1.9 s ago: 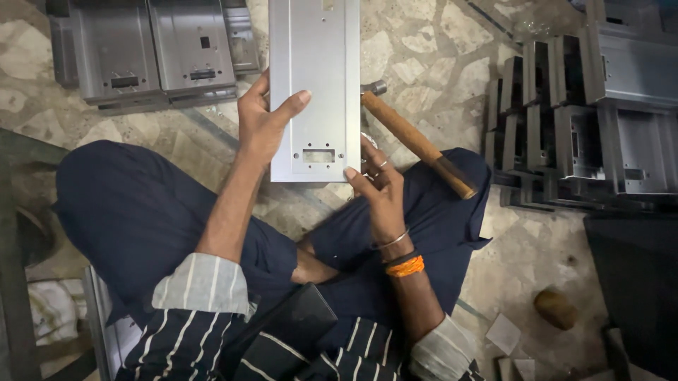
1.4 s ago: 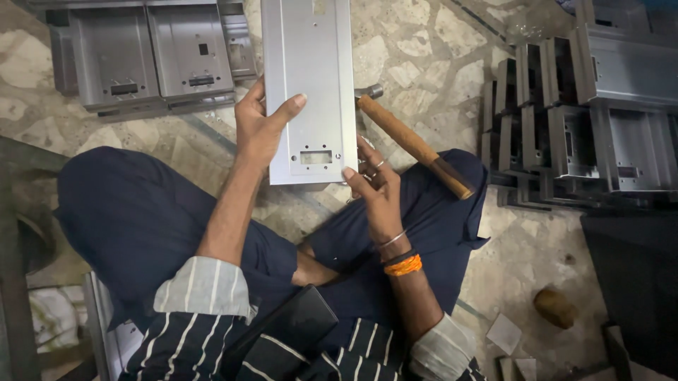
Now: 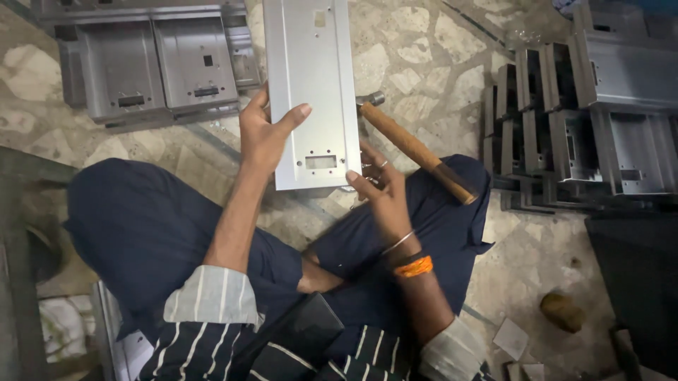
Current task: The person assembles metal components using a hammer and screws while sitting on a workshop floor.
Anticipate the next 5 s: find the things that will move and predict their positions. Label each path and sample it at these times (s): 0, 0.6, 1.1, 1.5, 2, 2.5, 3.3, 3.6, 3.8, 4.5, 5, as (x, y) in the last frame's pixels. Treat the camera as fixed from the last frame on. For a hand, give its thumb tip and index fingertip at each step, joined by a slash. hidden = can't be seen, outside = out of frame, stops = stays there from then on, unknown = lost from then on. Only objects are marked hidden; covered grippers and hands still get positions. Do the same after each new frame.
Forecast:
wooden-handled hammer: (411, 146) (407, 141) (384, 194) (389, 198) (524, 149) (536, 145) (367, 179) (639, 167) (363, 191) (361, 191) (407, 133)
left hand: (307, 109)/(293, 85) (305, 108)/(291, 84) (304, 107)/(292, 85) (302, 109)/(291, 85) (301, 110)/(289, 87) (305, 111)/(293, 93) (306, 109)/(294, 88) (302, 107)/(288, 86) (302, 107)/(289, 86) (302, 107)/(290, 87) (293, 108)/(286, 90)
right hand: (352, 173)/(361, 142) (392, 130)/(399, 121) (388, 227)/(386, 209) (374, 231)/(383, 220) (439, 216)/(452, 199) (456, 186)/(466, 186) (369, 218)/(391, 206) (521, 202)/(505, 195) (363, 227)/(383, 223) (355, 227)/(375, 220) (396, 133)/(403, 116)

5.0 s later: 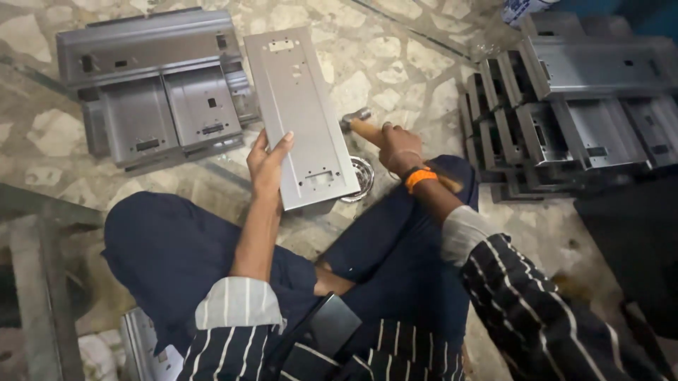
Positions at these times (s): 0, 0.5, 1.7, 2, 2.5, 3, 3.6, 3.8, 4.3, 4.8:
long grey metal panel: (301, 116) (263, 107) (237, 122) (238, 123) (235, 121) (236, 120) (235, 119) (237, 121) stops
small metal screw: hidden hidden hidden hidden hidden hidden hidden (345, 161) (309, 182) (312, 179)
left hand: (290, 138)/(283, 123) (266, 140)/(293, 118) (255, 144)/(287, 128) (257, 145)/(287, 131) (258, 147)/(283, 139) stops
right hand: (384, 149)/(389, 133) (361, 176)/(360, 171) (346, 177)/(340, 163) (342, 176)/(340, 167) (348, 162)/(352, 157) (358, 159)/(356, 151) (352, 165)/(349, 163) (344, 164)/(350, 168) (319, 187)/(312, 185) (341, 186)/(342, 173)

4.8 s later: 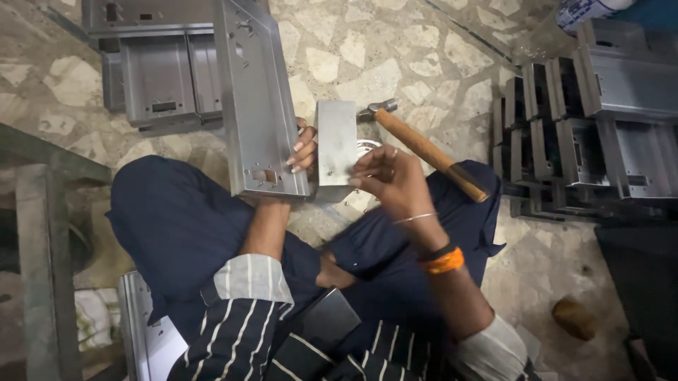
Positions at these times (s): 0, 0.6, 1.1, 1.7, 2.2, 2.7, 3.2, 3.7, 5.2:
long grey metal panel: (260, 97) (255, 93) (260, 94) (259, 93) (269, 101) (247, 98) (314, 96) (329, 104) (325, 110)
small metal screw: hidden (363, 170) (349, 171) (350, 167) (350, 167) (350, 167) hidden hidden hidden
left hand: (272, 127)/(303, 123) (268, 125)/(299, 121) (274, 126)/(304, 123) (268, 130)/(302, 122) (244, 115)/(303, 114) (248, 126)/(289, 95) (280, 116)/(293, 112) (317, 127)/(308, 104) (314, 128)/(306, 109)
right hand: (360, 179)/(362, 165) (370, 175)/(373, 158) (352, 176)/(350, 156) (350, 176)/(354, 155) (300, 222)/(305, 194) (289, 243)/(303, 203) (355, 196)/(365, 174) (357, 192)/(362, 171) (357, 191)/(361, 172)

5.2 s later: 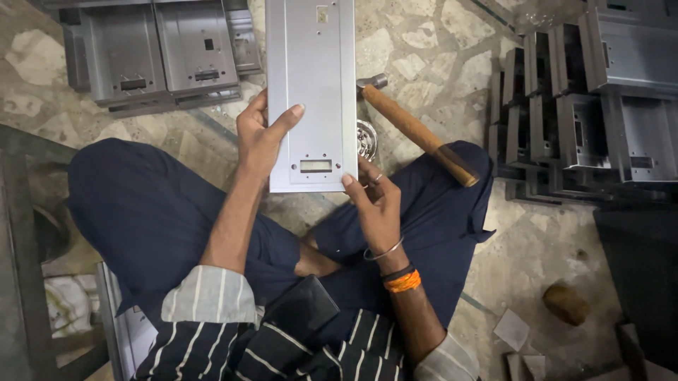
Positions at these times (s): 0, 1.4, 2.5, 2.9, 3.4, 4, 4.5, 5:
long grey metal panel: (311, 89) (309, 79) (306, 77) stops
wooden-handled hammer: (414, 129) (414, 129) (364, 188) (363, 189) (348, 194) (373, 177) (358, 179) (353, 175)
right hand: (345, 178)/(351, 158) (368, 152)/(371, 142) (367, 229)/(387, 206) (363, 230)/(380, 205) (347, 232)/(365, 210) (367, 220)/(383, 202) (352, 222)/(373, 198) (350, 217)/(372, 196)

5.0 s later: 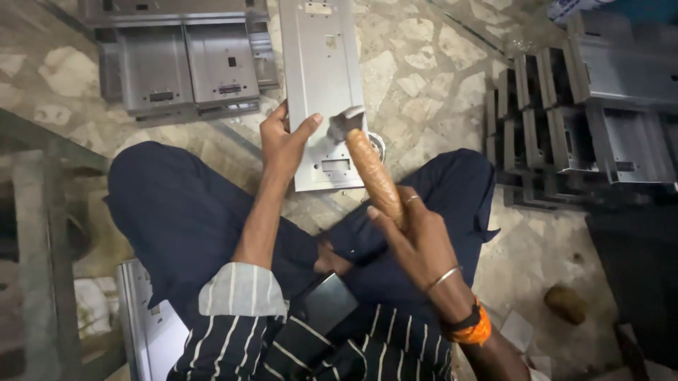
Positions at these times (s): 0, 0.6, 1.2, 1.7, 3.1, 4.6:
long grey metal panel: (323, 91) (326, 95) (327, 93) (325, 93) (328, 95) (190, 44)
wooden-handled hammer: (374, 176) (550, 116) (536, 134) (603, 101) (407, 123) (409, 140)
left hand: (318, 118)/(308, 99) (317, 120)/(309, 101) (319, 119)/(311, 103) (320, 119)/(310, 103) (317, 114)/(312, 105) (180, 102)/(203, 94)
right hand: (374, 213)/(392, 194) (468, 170)/(484, 160) (460, 183)/(472, 170) (500, 145)/(502, 147) (409, 134)/(410, 120) (200, 69)/(199, 54)

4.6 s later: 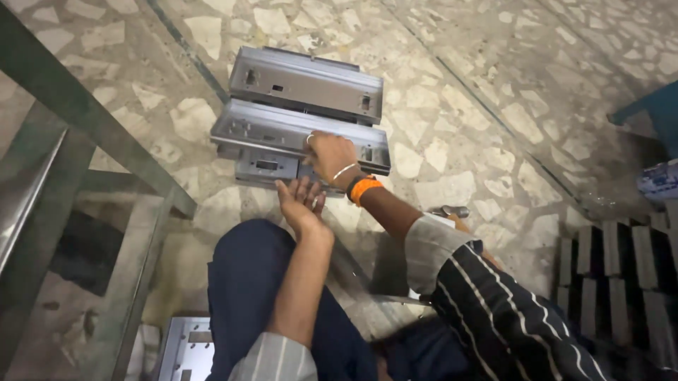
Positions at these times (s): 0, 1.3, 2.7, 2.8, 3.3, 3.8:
left hand: (277, 185)/(296, 178) (346, 195)/(350, 199) (357, 228)/(372, 236) stops
right hand: (305, 160)/(308, 148) (455, 239)/(450, 237) (423, 274)/(425, 263) (424, 271)/(425, 265) (433, 267)/(435, 263) (448, 283)/(449, 275)

